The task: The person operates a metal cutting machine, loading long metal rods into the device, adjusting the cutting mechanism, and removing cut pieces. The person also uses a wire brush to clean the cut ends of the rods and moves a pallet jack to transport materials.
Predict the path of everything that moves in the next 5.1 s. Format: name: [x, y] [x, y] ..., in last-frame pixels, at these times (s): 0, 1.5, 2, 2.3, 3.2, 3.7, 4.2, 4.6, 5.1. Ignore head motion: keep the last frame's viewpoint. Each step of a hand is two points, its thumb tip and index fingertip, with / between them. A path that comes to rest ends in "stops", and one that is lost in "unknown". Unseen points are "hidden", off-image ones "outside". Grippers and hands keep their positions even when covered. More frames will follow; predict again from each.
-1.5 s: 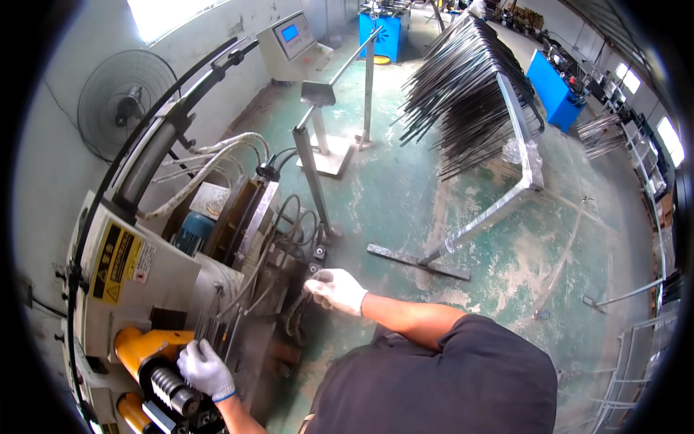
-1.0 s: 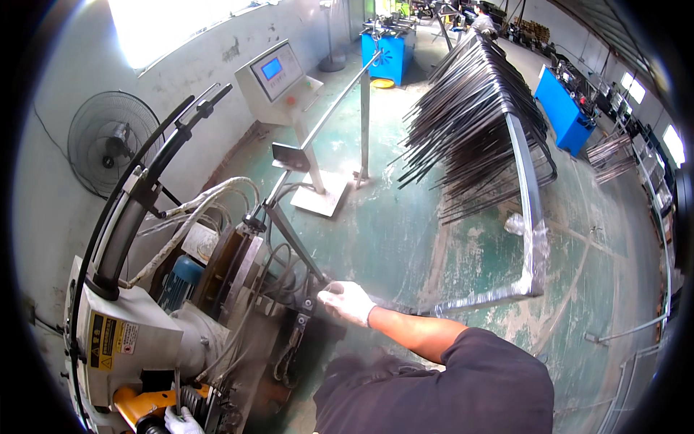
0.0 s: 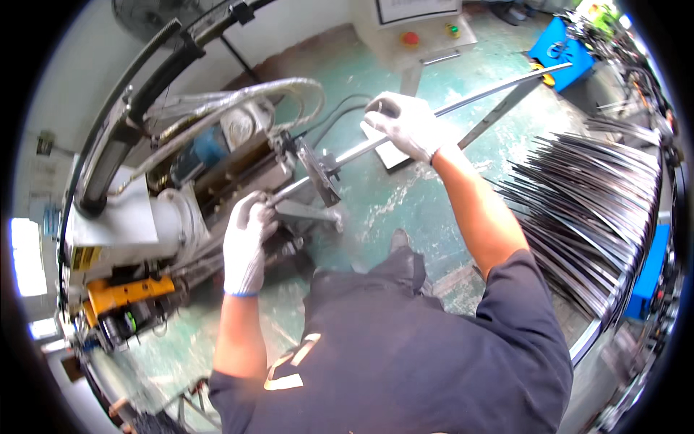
black metal stop plate: [317, 173] [318, 162] [319, 159] [319, 161] [329, 149] [329, 153] [330, 161] stops
metal hex key: [374, 106] [303, 190] [298, 191] [291, 190] [308, 187] [350, 161] [306, 84] hidden hidden
left hand: [255, 203]/[261, 194] [341, 177]/[312, 169] [342, 174]/[312, 170] [343, 175]/[309, 172] [351, 175]/[322, 161] [356, 170]/[322, 167] [244, 264]/[244, 261] [186, 313]/[177, 313] [143, 314]/[125, 314]
right hand: [372, 118]/[374, 111] [302, 193]/[305, 194] [296, 193]/[299, 195] [292, 195]/[295, 196] [312, 188]/[312, 193] [366, 158]/[362, 156] [317, 89]/[302, 83] [269, 208]/[264, 182] [272, 182]/[285, 172]

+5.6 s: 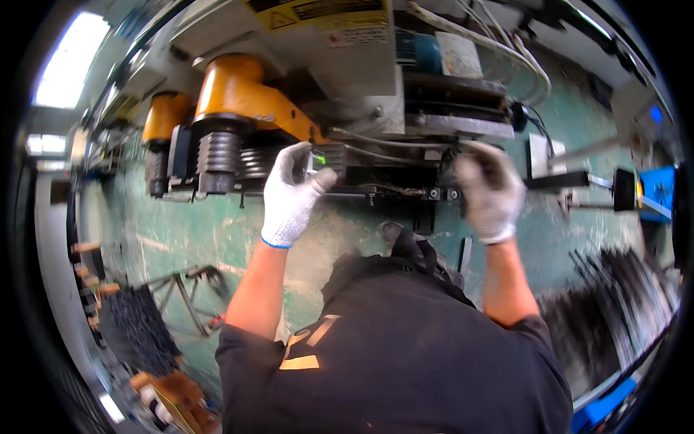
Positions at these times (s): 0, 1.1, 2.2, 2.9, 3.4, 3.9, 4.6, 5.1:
green and black tape measure: [319, 162] [343, 236] [221, 191] [212, 185] [212, 188] [223, 186] [224, 183] [235, 207]
left hand: [334, 176]/[310, 147] [353, 257]/[356, 221] [231, 190]/[225, 190] [223, 181]/[219, 178] [230, 183]/[221, 182] [233, 188]/[225, 188] [232, 184]/[227, 182] [249, 211]/[241, 208]
right hand: [467, 160]/[474, 145] [344, 241]/[360, 229] [505, 186]/[498, 188] [521, 184]/[515, 184] [520, 180]/[514, 185] [535, 190]/[532, 194] [534, 189]/[532, 194] [503, 203]/[494, 211]

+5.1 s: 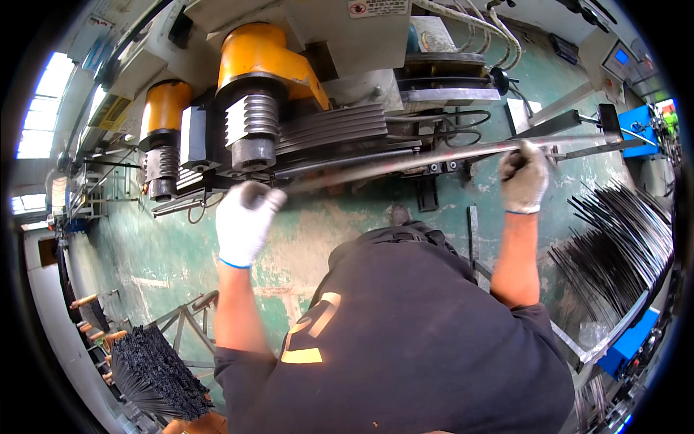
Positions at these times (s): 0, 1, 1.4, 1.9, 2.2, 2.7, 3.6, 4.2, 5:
metal hex key: hidden [545, 205] [593, 180] [602, 161] [588, 145] [563, 118] [552, 116] [553, 114] [611, 161]
green and black tape measure: [257, 196] [311, 124] [322, 131] stops
left hand: [281, 192]/[268, 193] [353, 110]/[330, 86] [519, 130]/[511, 122] [601, 109]/[586, 110] [605, 112]/[588, 114] [604, 130]/[591, 114] [606, 133]/[596, 117] stops
right hand: [524, 141]/[519, 150] [544, 205]/[536, 208] [592, 179]/[586, 179] [600, 159]/[598, 159] [586, 127]/[585, 117] [564, 115]/[562, 122] [553, 112]/[551, 120] [555, 111]/[551, 117] [616, 164]/[608, 159]

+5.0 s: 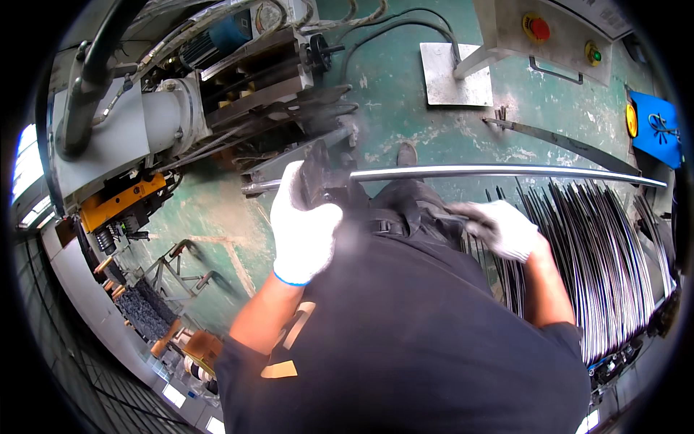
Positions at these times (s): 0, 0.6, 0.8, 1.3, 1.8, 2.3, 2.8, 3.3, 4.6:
metal hex key: [453, 216] [344, 118] [347, 129] [355, 144] [342, 138] [341, 135] [342, 134] [343, 137] [417, 161]
right hand: [464, 226]/[451, 206] [360, 124]/[348, 114] [350, 132]/[353, 124] [347, 144]/[365, 148] [354, 151]/[357, 145] [355, 152]/[359, 143] [352, 151]/[353, 139] [348, 154]/[353, 138] [340, 155]/[349, 147]

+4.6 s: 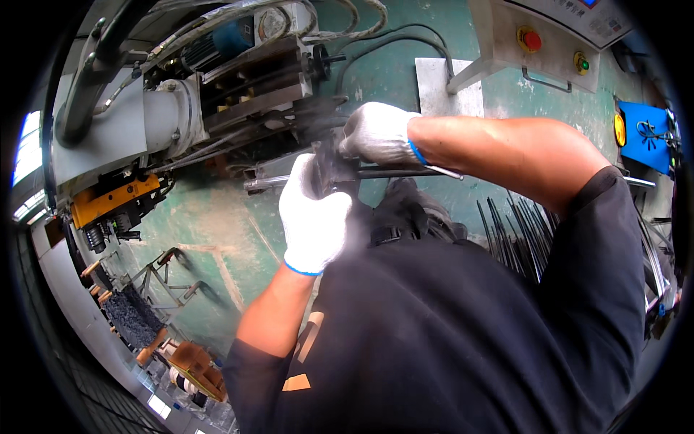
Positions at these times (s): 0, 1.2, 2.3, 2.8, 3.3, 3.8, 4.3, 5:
black metal stop plate: [334, 165] [334, 166] [333, 164] [334, 163] [329, 170] [332, 187] stops
metal hex key: [418, 163] [352, 139] [354, 146] [355, 143] [374, 134] hidden hidden hidden
left hand: [341, 195]/[336, 162] [342, 187]/[336, 168] [339, 188]/[333, 165] [338, 188]/[333, 164] [359, 187]/[337, 156] [156, 206]/[146, 200] [114, 217]/[106, 221] [224, 256]/[229, 253]
right hand: [344, 155]/[351, 149] [355, 149]/[348, 144] [355, 152]/[347, 152] [355, 147]/[359, 142] [387, 142]/[395, 131] [438, 126]/[446, 117] [423, 120]/[429, 121] [302, 252]/[307, 249]

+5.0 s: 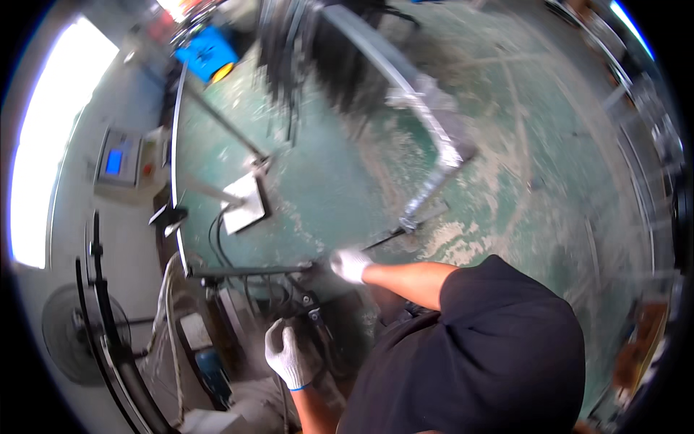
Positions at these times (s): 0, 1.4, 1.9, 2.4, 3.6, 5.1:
left hand: [288, 327]/[286, 321] [509, 93]/[504, 95] [462, 56]/[459, 60] [421, 3]/[418, 7] outside outside
right hand: [332, 262]/[335, 260] [565, 154]/[566, 159] [521, 59]/[524, 64] [482, 26]/[485, 28] outside unknown

